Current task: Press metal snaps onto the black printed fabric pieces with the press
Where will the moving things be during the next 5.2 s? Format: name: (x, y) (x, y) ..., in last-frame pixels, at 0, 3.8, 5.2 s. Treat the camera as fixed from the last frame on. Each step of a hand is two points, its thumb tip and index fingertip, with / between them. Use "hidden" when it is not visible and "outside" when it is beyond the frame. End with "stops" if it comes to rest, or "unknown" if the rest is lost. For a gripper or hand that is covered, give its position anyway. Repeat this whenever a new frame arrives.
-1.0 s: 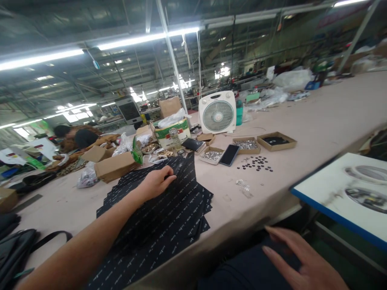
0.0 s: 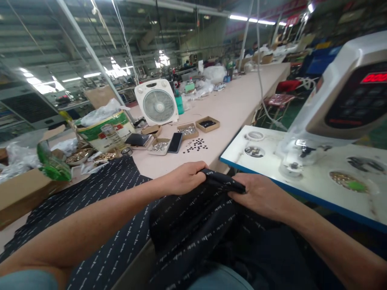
black printed fabric piece: (193, 222) (246, 272) outside
left hand: (204, 175)/(206, 179) (255, 258)/(275, 264) (257, 256)/(264, 257)
right hand: (232, 191)/(232, 196) (272, 256)/(272, 248) (275, 259)/(268, 243)

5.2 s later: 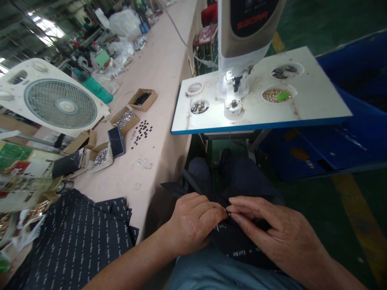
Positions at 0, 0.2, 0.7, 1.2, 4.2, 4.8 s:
black printed fabric piece: (229, 239) (229, 235) (230, 216) (223, 224) (215, 173) hidden
silver metal snap part: hidden hidden hidden hidden (209, 121) (239, 98)
left hand: (220, 222)/(226, 218) (216, 219)/(225, 215) (218, 216)/(217, 213) (231, 231)/(224, 220) (209, 183)/(223, 186) unknown
right hand: (236, 212)/(226, 202) (245, 216)/(231, 209) (243, 216)/(223, 196) (233, 215)/(222, 193) (199, 116)/(205, 120) (234, 92)/(240, 93)

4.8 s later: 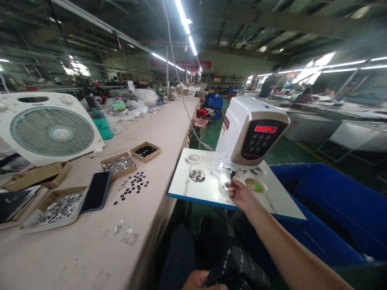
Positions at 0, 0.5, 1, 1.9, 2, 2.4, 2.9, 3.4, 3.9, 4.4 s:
black printed fabric piece: hidden hidden (235, 263) (233, 254) (232, 246) (235, 230) (229, 209) (229, 209) (230, 209) (228, 213)
right hand: (229, 178)/(233, 181) (230, 178)/(233, 180) (226, 197)/(224, 197) (243, 217)/(245, 232) (238, 216)/(240, 224) (241, 199)/(235, 207) (232, 183)/(233, 188) (231, 180)/(232, 185) stops

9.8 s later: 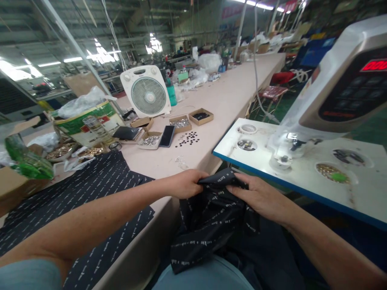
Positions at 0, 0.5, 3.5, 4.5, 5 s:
black printed fabric piece: (209, 217) (214, 218) hidden (238, 268) (235, 270)
small black snap cap: hidden hidden (198, 148) (256, 244) (252, 245)
left hand: (201, 190)/(211, 193) (232, 191)/(228, 194) (233, 222)/(228, 218) (244, 242)/(251, 242) (243, 245)/(248, 245)
right hand: (227, 186)/(218, 182) (231, 202)/(235, 199) (199, 147)/(199, 149) (263, 247)/(257, 244) (259, 250)/(252, 239)

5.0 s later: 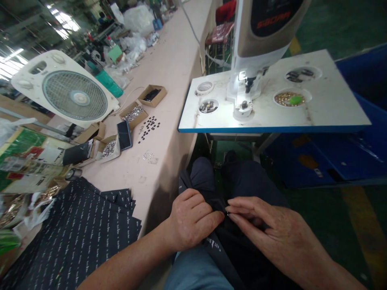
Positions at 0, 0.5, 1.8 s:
black printed fabric piece: (224, 238) (219, 240) (221, 221)
left hand: (217, 219)/(224, 215) (217, 223)/(221, 216) (213, 221)/(208, 219)
right hand: (235, 213)/(226, 207) (234, 215)/(221, 211) (230, 221)/(212, 206)

